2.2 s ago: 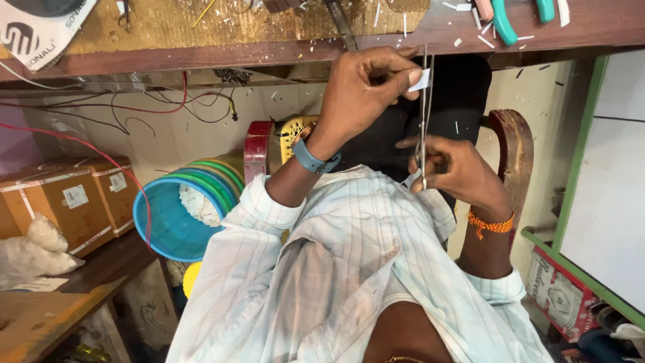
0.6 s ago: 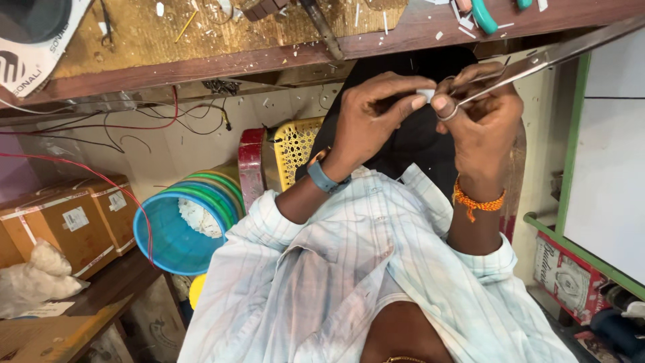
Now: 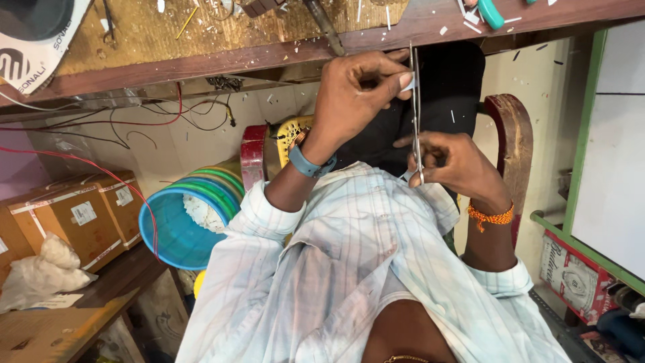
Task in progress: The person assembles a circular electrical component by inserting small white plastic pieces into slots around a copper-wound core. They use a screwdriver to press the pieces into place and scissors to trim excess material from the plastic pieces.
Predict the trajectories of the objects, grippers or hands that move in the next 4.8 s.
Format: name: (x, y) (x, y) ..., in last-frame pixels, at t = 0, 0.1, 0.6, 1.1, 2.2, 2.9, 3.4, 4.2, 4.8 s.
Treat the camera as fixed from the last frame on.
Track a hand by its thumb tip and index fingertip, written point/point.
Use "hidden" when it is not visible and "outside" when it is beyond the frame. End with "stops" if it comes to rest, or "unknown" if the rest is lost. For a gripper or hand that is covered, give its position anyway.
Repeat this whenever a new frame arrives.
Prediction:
metal scissors: (415, 113) (416, 112) (416, 115) (639, 43) outside stops
small white plastic piece: (408, 83) (407, 82) (404, 84) (400, 73) (404, 93) (408, 72) (403, 86) (394, 111) (380, 152)
left hand: (405, 75)/(406, 75) (405, 75)/(406, 75) (403, 74)/(403, 76) (388, 79)/(394, 64) (396, 88)/(402, 84) (395, 87)/(393, 67) (387, 95)/(387, 79) (387, 107)/(390, 107) (403, 195)/(393, 198)
right hand: (410, 183)/(401, 146) (413, 184)/(403, 149) (418, 180)/(409, 159) (604, 51)/(597, 27) (410, 88)/(417, 88) (416, 75)/(417, 71) (405, 81)/(414, 73) (401, 113)/(409, 115) (417, 145)/(416, 137)

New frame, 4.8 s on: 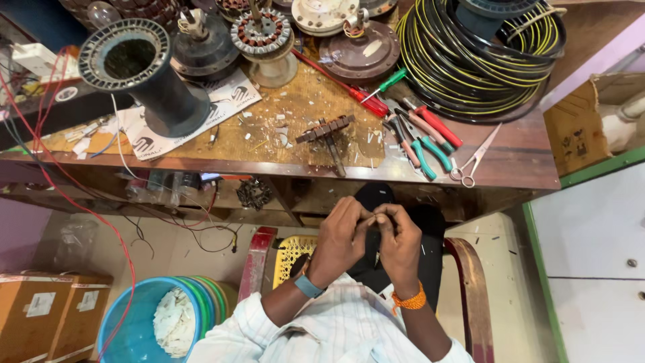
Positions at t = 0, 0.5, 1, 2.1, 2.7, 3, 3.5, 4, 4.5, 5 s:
small white plastic piece: (359, 209) (350, 220) (308, 233) (409, 174) (332, 133) (335, 134) (334, 128) (338, 123) (337, 126) (334, 127)
left hand: (369, 220)/(364, 216) (342, 227)/(339, 217) (300, 234)/(301, 224) (325, 129)/(320, 104) (327, 128)/(324, 112) (327, 130)/(323, 106) (330, 126)/(330, 111) (331, 129)/(331, 114) (330, 132)/(329, 114) (334, 135)/(330, 123)
right hand: (378, 214)/(378, 213) (357, 220)/(358, 218) (316, 229)/(319, 229) (411, 180)/(411, 173) (337, 129)/(336, 128) (337, 130)/(338, 129) (339, 123)/(340, 122) (342, 122)/(343, 120) (345, 125)/(341, 120) (340, 122)/(338, 120)

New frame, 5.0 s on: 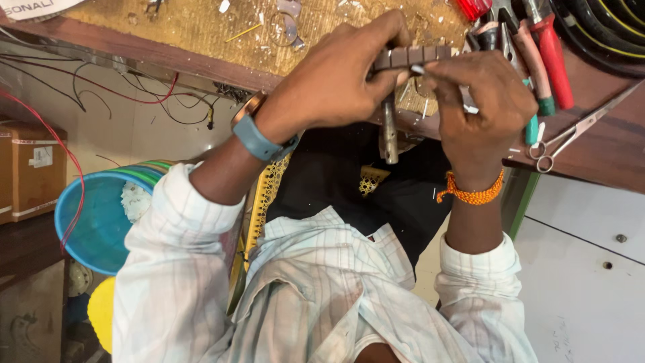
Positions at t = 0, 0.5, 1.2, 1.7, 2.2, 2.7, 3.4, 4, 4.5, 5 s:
small white plastic piece: (417, 70) (423, 62) (419, 58) (416, 52) (407, 51) (404, 71) (400, 97) (407, 98) (400, 106) (380, 109)
copper-wound stator core with shaft: (403, 58) (414, 37) (410, 39) (400, 35) (388, 40) (388, 69) (393, 102) (413, 103) (413, 102) (396, 116)
left hand: (404, 74)/(404, 41) (408, 73)/(405, 22) (406, 73)/(403, 15) (401, 68)/(405, 7) (401, 68)/(404, 13) (387, 84)/(400, 35) (404, 117)/(390, 58) (409, 105)/(387, 69) (405, 108)/(380, 76) (391, 128)/(380, 96)
right hand: (432, 59)/(433, 60) (425, 56)/(438, 60) (419, 61)/(428, 56) (428, 47)/(423, 49) (432, 79)/(423, 61) (418, 81)/(408, 71) (404, 95)/(420, 50) (405, 102)/(421, 67) (400, 102)/(416, 74) (413, 132)/(408, 96)

